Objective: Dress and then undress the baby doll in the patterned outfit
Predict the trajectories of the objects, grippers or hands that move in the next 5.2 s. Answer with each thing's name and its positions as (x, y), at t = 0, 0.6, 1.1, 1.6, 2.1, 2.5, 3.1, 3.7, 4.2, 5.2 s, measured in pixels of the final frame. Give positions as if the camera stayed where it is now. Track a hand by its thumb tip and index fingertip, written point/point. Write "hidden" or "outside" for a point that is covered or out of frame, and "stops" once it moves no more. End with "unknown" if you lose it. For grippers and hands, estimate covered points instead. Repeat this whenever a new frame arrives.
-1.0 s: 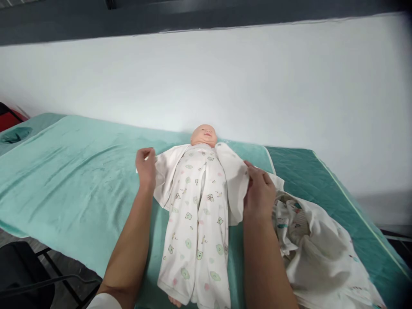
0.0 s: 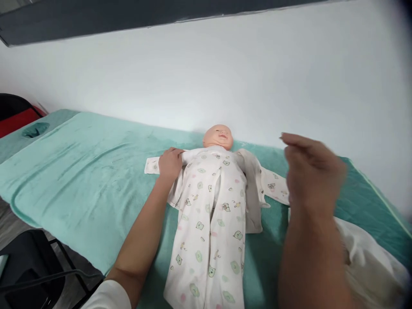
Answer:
baby doll: (215, 168) (215, 168) (215, 172) (223, 171) (220, 177) (220, 174) (220, 174) (212, 160) (212, 161) (205, 164)
green and pink patterned baby shirt: (250, 182) (250, 178) (181, 187) (185, 188) (181, 192) (250, 192) (251, 190) (253, 188) (253, 193) (261, 199)
left hand: (177, 155)/(185, 153) (177, 165)/(181, 153) (173, 162)/(179, 154) (168, 166)/(176, 157) (181, 164)/(183, 153) (177, 164)/(179, 155) (250, 171)/(251, 171) (247, 171)/(250, 168) (251, 175)/(253, 173) (250, 169)/(254, 163)

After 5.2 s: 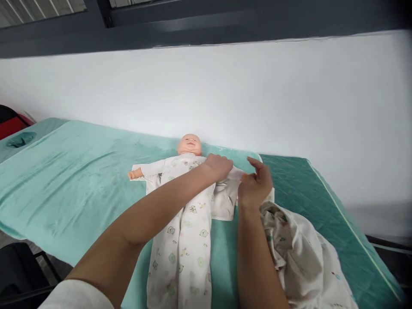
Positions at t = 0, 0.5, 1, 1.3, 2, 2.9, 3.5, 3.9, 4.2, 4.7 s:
baby doll: (187, 168) (192, 174) (192, 174) (192, 174) (192, 174) (192, 174) (192, 174) (192, 174) (191, 175) (170, 207)
green and pink patterned baby pants: (182, 242) (182, 242) (179, 236) (178, 245) (179, 241) (179, 249) (179, 253) (179, 252) (181, 230) (183, 236)
left hand: (222, 172)/(226, 167) (181, 169)/(180, 160) (186, 176)/(181, 177) (185, 178)/(179, 177) (180, 173)/(175, 175) (170, 196)/(166, 195) (167, 219)/(163, 215) (169, 211)/(165, 209) (174, 190)/(170, 190) (173, 227)/(166, 223)
right hand: (252, 177)/(249, 160) (198, 171)/(199, 165) (191, 176)/(198, 173) (188, 182)/(193, 179) (200, 190)/(209, 199) (193, 222)/(203, 216) (197, 217)/(203, 223) (191, 238)/(197, 234) (193, 210)/(199, 210) (196, 222)/(195, 221)

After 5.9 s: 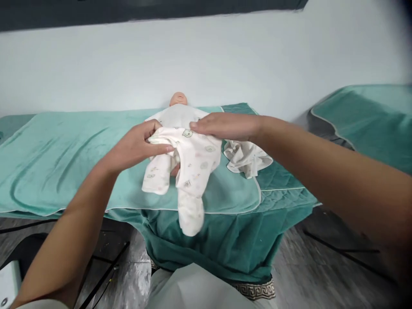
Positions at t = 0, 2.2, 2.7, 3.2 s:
baby doll: (179, 118) (124, 128) (114, 128) (114, 128)
green and pink patterned baby shirt: (204, 124) (204, 124) (204, 124) (183, 128)
green and pink patterned baby pants: (187, 163) (152, 167) stops
left hand: (174, 149)/(165, 141) (115, 121)/(119, 126) (105, 130)/(100, 132) (158, 137)/(160, 138)
right hand: (190, 130)/(195, 142) (124, 103)/(128, 105) (140, 107)/(146, 116) (174, 121)/(174, 122)

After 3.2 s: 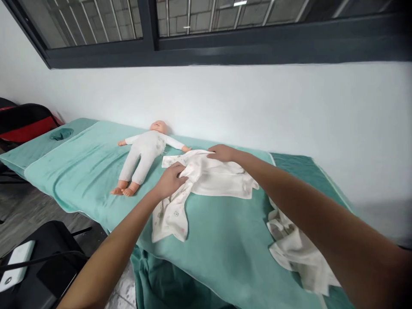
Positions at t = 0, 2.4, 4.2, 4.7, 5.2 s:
green and pink patterned baby shirt: (219, 176) (30, 287) (44, 287) stops
green and pink patterned baby pants: (173, 206) (23, 299) hidden hidden hidden
white baby shirt with teal print: (299, 249) (299, 249) (299, 249) (299, 249) (347, 248)
white baby pants with teal print: hidden (291, 211) (291, 211) (291, 211) (304, 220)
left hand: (187, 176)/(188, 177) (79, 249)/(68, 241) unknown
right hand: (209, 159)/(208, 158) (250, 264)/(240, 254) unknown

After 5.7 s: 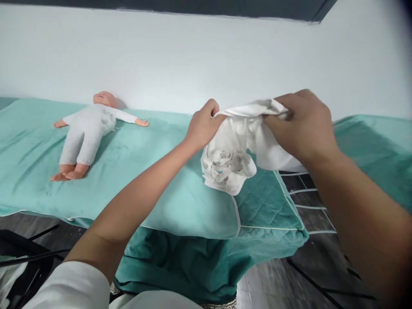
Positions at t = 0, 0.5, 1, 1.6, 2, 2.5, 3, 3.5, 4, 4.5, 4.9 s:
white baby shirt with teal print: (248, 133) (179, 125) (161, 149) (167, 151) (152, 153) (164, 158) (166, 158) (165, 159) (168, 151) (166, 149) (168, 151)
white baby pants with teal print: (225, 167) (224, 194) (248, 194) stops
left hand: (223, 112)/(217, 117) (163, 84)/(162, 93) (183, 125)/(183, 123) (139, 129)/(141, 127) (129, 126)/(138, 118) (120, 126)/(122, 125) (140, 133)/(134, 131) (154, 145)/(151, 139) (159, 137)/(155, 132) (169, 160)/(166, 164) (166, 166)/(163, 173)
right hand: (274, 114)/(266, 107) (207, 187)/(200, 171) (209, 165)/(210, 141) (200, 126)/(191, 131) (194, 127)/(188, 128) (219, 138)/(211, 139) (192, 136)/(192, 130) (174, 146)/(178, 140) (176, 142)/(178, 134) (187, 154)/(191, 161) (188, 162)/(195, 170)

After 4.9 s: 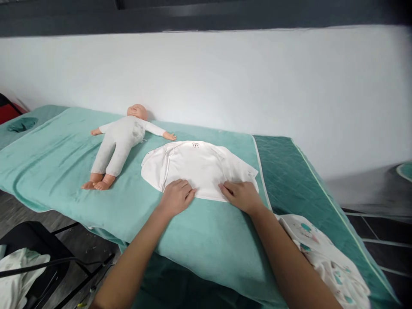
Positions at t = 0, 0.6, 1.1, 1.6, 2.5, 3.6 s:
left hand: (195, 188)/(190, 194) (190, 181)/(185, 192) (194, 180)/(193, 183) (209, 170)/(211, 166) (140, 153)/(140, 152) (164, 156)/(161, 160)
right hand: (220, 186)/(227, 195) (247, 165)/(253, 171) (262, 153)/(264, 150) (229, 161)/(228, 155) (172, 160)/(172, 152) (174, 156)/(173, 154)

